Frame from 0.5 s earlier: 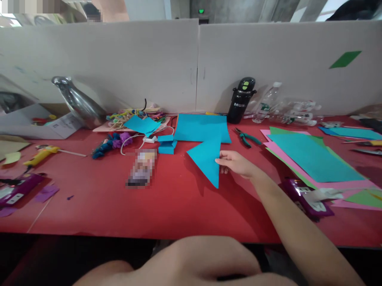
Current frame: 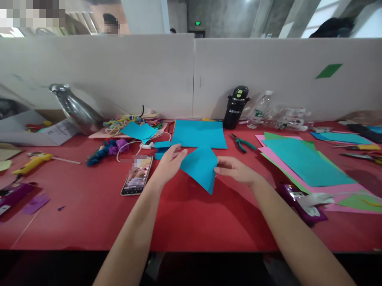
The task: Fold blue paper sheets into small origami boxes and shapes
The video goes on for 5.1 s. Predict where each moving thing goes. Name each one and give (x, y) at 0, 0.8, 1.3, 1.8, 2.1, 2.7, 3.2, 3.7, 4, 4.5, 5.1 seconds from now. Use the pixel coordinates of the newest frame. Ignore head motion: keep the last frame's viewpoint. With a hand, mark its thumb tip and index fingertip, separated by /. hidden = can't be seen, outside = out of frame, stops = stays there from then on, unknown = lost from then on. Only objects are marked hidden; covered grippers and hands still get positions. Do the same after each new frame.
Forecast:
blue paper sheet: (201, 166) (196, 161) (208, 154) (204, 153) (198, 153) (187, 167) (204, 185) (204, 195) (207, 197) (210, 193) (210, 191)
left hand: (188, 151)/(185, 145) (193, 159)/(188, 154) (185, 155)/(181, 161) (175, 150)/(176, 148) (180, 154)/(182, 150) (185, 155)/(183, 151) (199, 162)/(198, 156) (194, 159)/(192, 163) stops
right hand: (214, 170)/(208, 167) (195, 184)/(198, 150) (225, 147)/(224, 144) (223, 150)/(222, 145) (217, 154)/(214, 148) (201, 186)/(193, 165) (204, 166)/(202, 160) (205, 163)/(203, 158) (206, 165)/(205, 157) stops

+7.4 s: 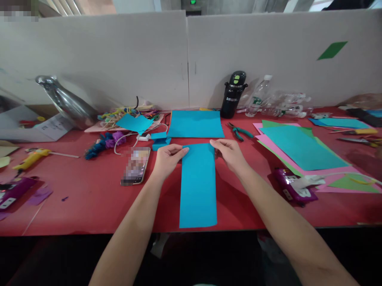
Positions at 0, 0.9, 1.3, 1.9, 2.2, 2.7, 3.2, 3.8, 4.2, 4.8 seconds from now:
blue paper sheet: (198, 184) (198, 172) (198, 166) (194, 161) (194, 157) (187, 151) (187, 150) (206, 178) (203, 177) (200, 174)
left hand: (189, 150)/(185, 152) (182, 145)/(179, 147) (177, 143)/(174, 144) (171, 140)/(169, 143) (167, 138)/(165, 141) (161, 136)/(160, 141) (162, 137)/(160, 142) (191, 149)/(188, 152) (190, 149)/(187, 151) (186, 147)/(183, 150)
right hand: (211, 141)/(213, 152) (204, 154)/(206, 158) (204, 155)/(207, 158) (202, 156)/(201, 157) (203, 153)/(206, 155) (206, 153)/(206, 151) (206, 153)/(207, 152) (201, 150)/(200, 150) (208, 143)/(208, 151) unknown

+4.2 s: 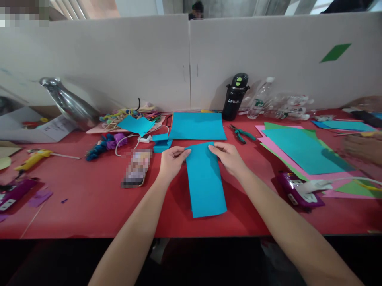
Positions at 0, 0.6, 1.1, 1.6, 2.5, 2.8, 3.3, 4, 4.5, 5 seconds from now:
blue paper sheet: (205, 180) (202, 176) (197, 166) (190, 161) (197, 156) (186, 167) (199, 150) (201, 154) stops
left hand: (192, 151)/(188, 153) (188, 149)/(185, 152) (176, 143)/(173, 145) (170, 141)/(167, 143) (170, 146)/(168, 143) (167, 146)/(166, 144) (171, 142)/(170, 139) (175, 144)/(173, 143) stops

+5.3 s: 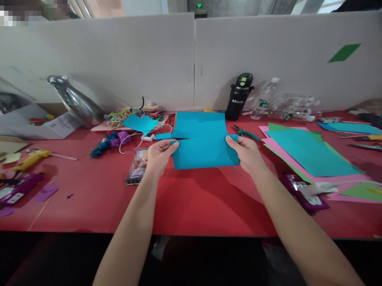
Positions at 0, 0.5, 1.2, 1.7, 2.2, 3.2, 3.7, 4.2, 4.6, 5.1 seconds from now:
blue paper sheet: (206, 153) (205, 153) (205, 153) (211, 162) (213, 166) (217, 168) (219, 162) (218, 164) stops
left hand: (179, 143)/(178, 141) (178, 143)/(178, 142) (179, 143)/(177, 142) (191, 158)/(190, 158) (196, 167)/(201, 158) (213, 173)/(215, 171) (213, 177)/(220, 169) (212, 175)/(216, 164) stops
right hand: (227, 138)/(224, 142) (227, 138)/(224, 143) (226, 139)/(223, 143) (223, 146)/(223, 148) (220, 145)/(223, 146) (216, 152)/(210, 151) (201, 154)/(198, 152) (239, 135)/(228, 138) (225, 139)/(220, 141) (223, 144)/(222, 150)

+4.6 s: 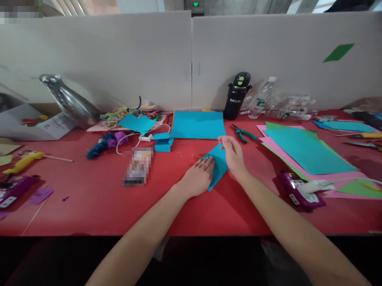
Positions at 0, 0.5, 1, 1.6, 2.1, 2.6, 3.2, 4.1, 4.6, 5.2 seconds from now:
blue paper sheet: (217, 163) (216, 165) (214, 163) (212, 163) (213, 162) (216, 164) (214, 165) (210, 154) (213, 161) (204, 167)
left hand: (213, 174)/(215, 162) (213, 174)/(214, 162) (214, 180)/(225, 178) (212, 181)/(225, 187) (215, 182)/(222, 185) (206, 188)/(217, 194) (211, 194)/(218, 179) (196, 155)/(191, 138) (201, 164)/(202, 164) (198, 155)/(199, 157)
right hand: (224, 138)/(219, 140) (222, 143)/(221, 149) (233, 136)/(230, 143) (213, 147)/(210, 149) (227, 137)/(222, 143) (241, 130)/(234, 136) (225, 148)/(228, 145) (230, 139)/(231, 132) (231, 136)/(233, 128) (213, 145)/(212, 140)

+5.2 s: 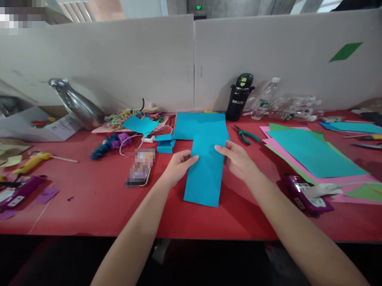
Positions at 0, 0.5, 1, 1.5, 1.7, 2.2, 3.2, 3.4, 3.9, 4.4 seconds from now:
blue paper sheet: (206, 169) (198, 176) (199, 174) (193, 179) (196, 176) (197, 172) (198, 171) (201, 170) (215, 186) (208, 162)
left hand: (200, 156)/(200, 159) (197, 153)/(196, 153) (199, 156)/(196, 149) (189, 155)/(193, 149) (184, 147)/(195, 148) (194, 155)/(192, 148) (194, 155)/(192, 147) (195, 156)/(193, 149) (205, 166)/(202, 170) (195, 153)/(190, 156)
right hand: (215, 147)/(214, 141) (206, 159)/(202, 155) (208, 155)/(204, 151) (213, 159)/(200, 154) (217, 160)/(200, 155) (208, 153)/(204, 152) (207, 156)/(204, 153) (208, 154)/(206, 152) (206, 170)/(199, 161) (218, 152)/(219, 150)

